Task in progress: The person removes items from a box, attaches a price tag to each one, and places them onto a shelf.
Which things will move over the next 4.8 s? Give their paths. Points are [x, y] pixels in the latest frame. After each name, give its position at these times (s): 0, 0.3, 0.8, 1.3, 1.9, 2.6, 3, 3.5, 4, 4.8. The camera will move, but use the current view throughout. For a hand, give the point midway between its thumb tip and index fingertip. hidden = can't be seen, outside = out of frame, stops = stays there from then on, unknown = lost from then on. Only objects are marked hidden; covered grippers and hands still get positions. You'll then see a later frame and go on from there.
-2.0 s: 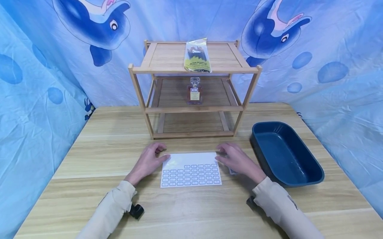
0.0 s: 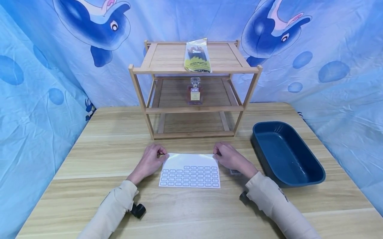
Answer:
white sheet of price labels: [190, 170] [190, 168] [190, 164] [190, 159] [190, 162] stops
small blue-bordered price sticker: [187, 168] [187, 166] [187, 162] [187, 156] [186, 160] [188, 160] stops
left hand: [162, 157] [162, 155] [164, 151] [167, 148] [176, 159] [177, 158] stops
right hand: [211, 157] [211, 155] [212, 150] [214, 147] [213, 148] [200, 154] [190, 162] stops

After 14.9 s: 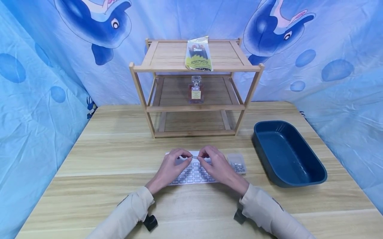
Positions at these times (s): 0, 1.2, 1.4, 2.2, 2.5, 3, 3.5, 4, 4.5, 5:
small blue-bordered price sticker: [195, 157] [200, 156] [203, 156] [212, 157] [217, 158] [223, 158] [229, 158] [233, 159] [235, 160] [236, 162]
left hand: [188, 159] [194, 159] [196, 159] [206, 160] [210, 160] [217, 160] [222, 161] [227, 162] [229, 164] [230, 166]
right hand: [196, 159] [201, 160] [203, 159] [214, 161] [218, 161] [225, 160] [231, 161] [236, 162] [238, 163] [240, 165]

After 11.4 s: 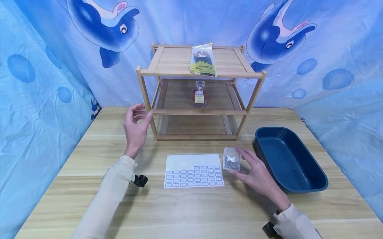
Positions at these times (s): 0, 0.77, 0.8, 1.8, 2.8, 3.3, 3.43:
small blue-bordered price sticker: [230, 159] [228, 157] [228, 157] [219, 147] [207, 134] [207, 130] [206, 129]
small clear plastic box of metal pins: [231, 159] [230, 157] [229, 157] [220, 148] [208, 134] [207, 131] [207, 129]
right hand: [231, 161] [229, 159] [229, 159] [217, 149] [207, 136] [206, 132] [205, 131]

